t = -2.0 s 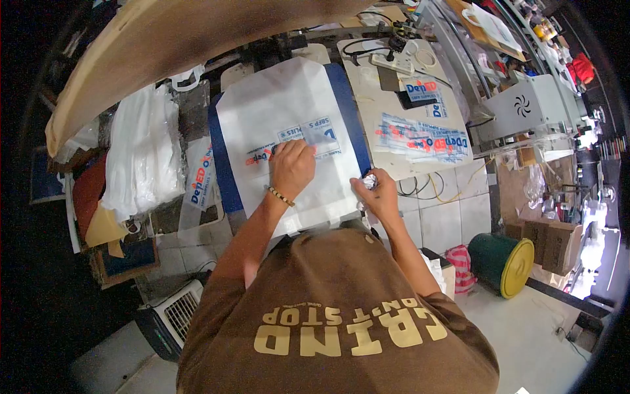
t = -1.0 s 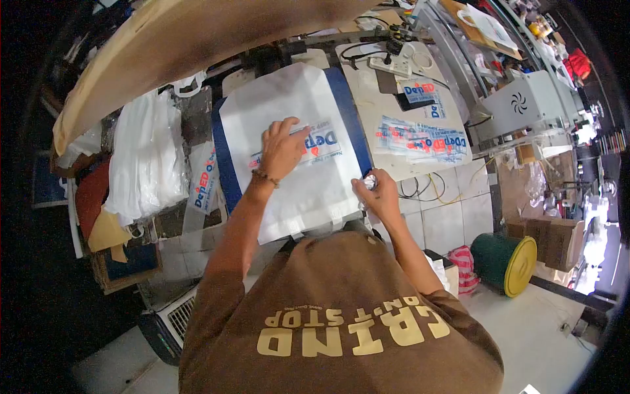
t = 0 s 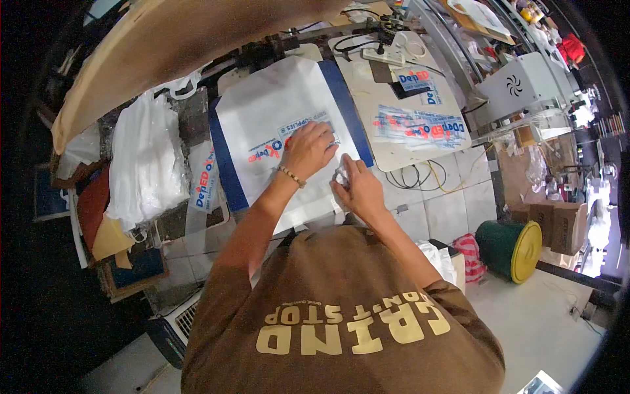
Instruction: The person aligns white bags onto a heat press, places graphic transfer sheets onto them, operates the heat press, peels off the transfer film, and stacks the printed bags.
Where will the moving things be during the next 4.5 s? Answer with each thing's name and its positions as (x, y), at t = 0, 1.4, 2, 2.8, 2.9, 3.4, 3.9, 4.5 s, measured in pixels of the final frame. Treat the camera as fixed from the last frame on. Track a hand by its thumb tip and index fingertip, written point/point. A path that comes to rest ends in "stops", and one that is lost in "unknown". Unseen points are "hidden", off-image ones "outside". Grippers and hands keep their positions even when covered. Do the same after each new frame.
clear DepED transfer film: (291, 142) (305, 135) (291, 140) (290, 137) (291, 137) (295, 126) (279, 85) hidden
crumpled white cloth: (341, 177) (340, 179) (296, 190) (291, 192) (292, 191) (292, 192) (294, 190) (359, 185)
left hand: (336, 146)/(330, 137) (307, 115)/(305, 112) (254, 168)/(254, 162) (263, 124)/(261, 122) (263, 121)/(261, 119) (263, 104)/(262, 103) (256, 77)/(254, 78) (213, 261)/(212, 263)
right hand: (336, 181)/(348, 153) (337, 181)/(339, 154) (299, 199)/(290, 179) (295, 205)/(284, 182) (294, 204)/(284, 183) (295, 206)/(284, 185) (295, 205)/(285, 182) (347, 184)/(366, 172)

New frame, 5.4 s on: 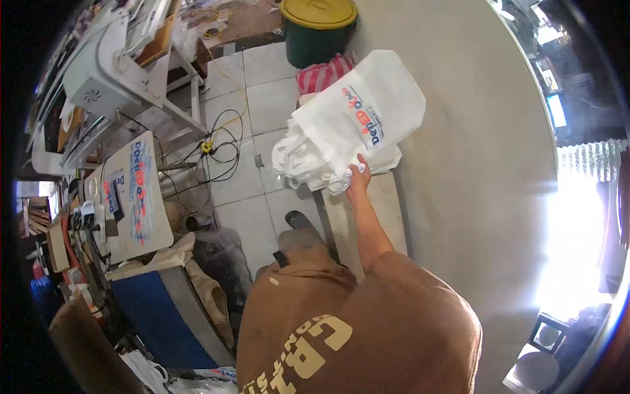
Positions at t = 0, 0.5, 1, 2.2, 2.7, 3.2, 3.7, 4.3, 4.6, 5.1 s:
white tote bag: (359, 113) (344, 142) (320, 142) stops
white tote bag: hidden hidden hidden outside outside (167, 326) (165, 325) (160, 322) stops
crumpled white cloth: (354, 170) (329, 183) (347, 187) (241, 344) (231, 320) (222, 293) (216, 294) (203, 241) (153, 213) (177, 203)
left hand: (261, 316)/(266, 315) (271, 316)/(277, 317) (286, 335)/(289, 334) outside outside/(180, 388) (170, 350)/(169, 351) (173, 350)/(175, 359) (157, 320)/(145, 332) (162, 314)/(148, 322) (145, 208)/(139, 211)
right hand: (347, 163)/(355, 150) (333, 170)/(340, 166) (343, 191)/(342, 188) (224, 349)/(230, 343) (199, 315)/(200, 316) (196, 299)/(204, 292) (192, 303)/(204, 298) (185, 261)/(198, 246) (144, 216)/(137, 197) (170, 210)/(174, 201)

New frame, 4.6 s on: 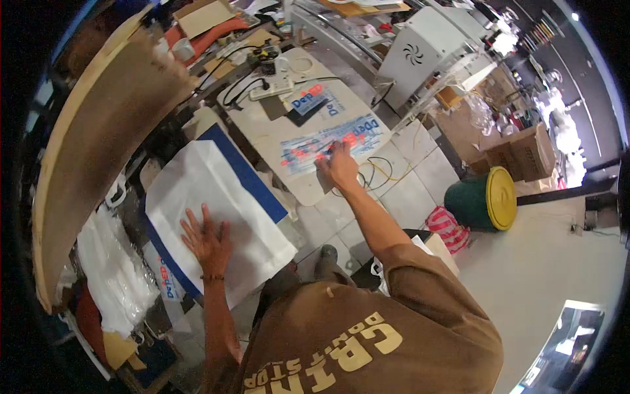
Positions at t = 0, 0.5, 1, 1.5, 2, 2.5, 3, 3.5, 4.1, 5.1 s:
clear DepED transfer film: (330, 144) (330, 144) (333, 140) (339, 138) (327, 168) (203, 216) (210, 215) (209, 217) (210, 219) (207, 214)
crumpled white cloth: (326, 172) (351, 202) (384, 266) (393, 235) (360, 205) (265, 224) (264, 218) (270, 218) (273, 215) (336, 276)
heat press upper platen with handle: (98, 143) (98, 143) (98, 143) (98, 143) (98, 143) (98, 143) (98, 143) (98, 143) (98, 143) (112, 129)
left hand: (226, 221)/(204, 203) (327, 161)/(318, 151) (321, 149)/(312, 138) (318, 146)/(310, 137) (322, 178)/(314, 171) (176, 241)/(166, 237) (181, 239)/(174, 238) (182, 242)/(174, 238) (187, 252)/(174, 241) unknown
right hand: (319, 162)/(334, 147) (344, 198)/(349, 194) (384, 246)/(385, 254) (391, 218)/(390, 226) (370, 171)/(359, 169) (232, 207)/(238, 198) (234, 208)/(234, 182) (236, 210)/(230, 187) (243, 206)/(232, 186) (317, 257)/(318, 252)

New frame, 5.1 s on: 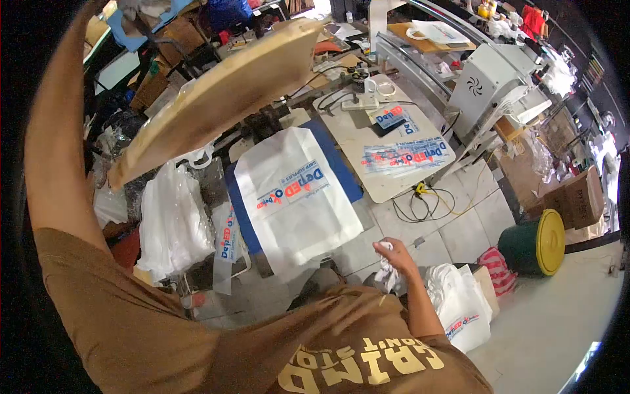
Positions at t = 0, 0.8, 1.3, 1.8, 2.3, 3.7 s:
crumpled white cloth: (388, 271) (379, 252) (387, 175) (392, 156) stops
heat press upper platen with handle: (222, 98) (309, 193) (301, 194) (297, 198) (297, 198) (300, 191)
right hand: (376, 246)/(378, 245) (374, 215)/(362, 224) (403, 149)/(400, 156) (392, 275)/(390, 274) (377, 293)/(375, 290) (283, 296)/(306, 273)

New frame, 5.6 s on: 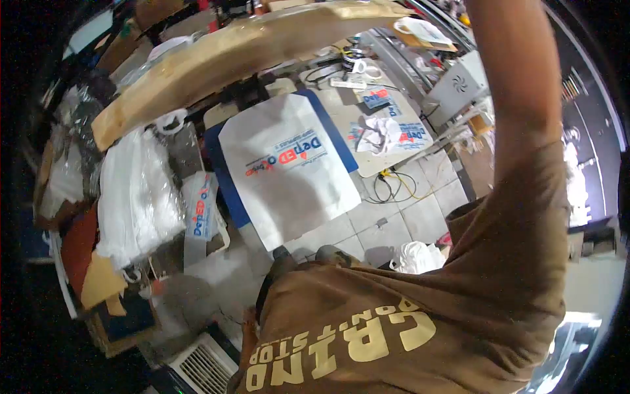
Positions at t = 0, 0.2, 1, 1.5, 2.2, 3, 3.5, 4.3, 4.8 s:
crumpled white cloth: (378, 134) (378, 134) (355, 138) (258, 159) (320, 151) (295, 158) (320, 130) (247, 175) (353, 155)

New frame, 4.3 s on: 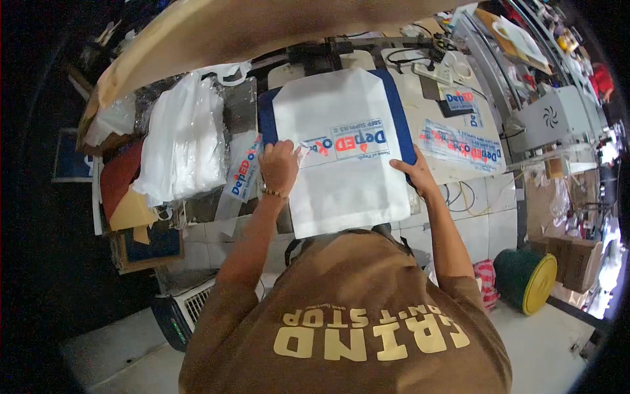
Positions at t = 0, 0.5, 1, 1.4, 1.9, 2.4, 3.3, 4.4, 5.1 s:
crumpled white cloth: (295, 153) (417, 166) (409, 180) (409, 182) stops
left hand: (303, 150)/(302, 151) (408, 142)/(411, 149) (375, 120)/(382, 111) (376, 120)/(383, 113) (380, 121)/(380, 119) (372, 129)/(370, 132) (384, 153)/(393, 141) (392, 156)/(395, 149) (389, 145)/(386, 145)
right hand: (391, 161)/(402, 143) (403, 177)/(419, 143) (399, 172)/(411, 178) (401, 173)/(411, 179) (402, 174)/(412, 179) (401, 174)/(411, 179) (402, 175)/(407, 172) (398, 177)/(403, 176) (401, 178)/(405, 177)

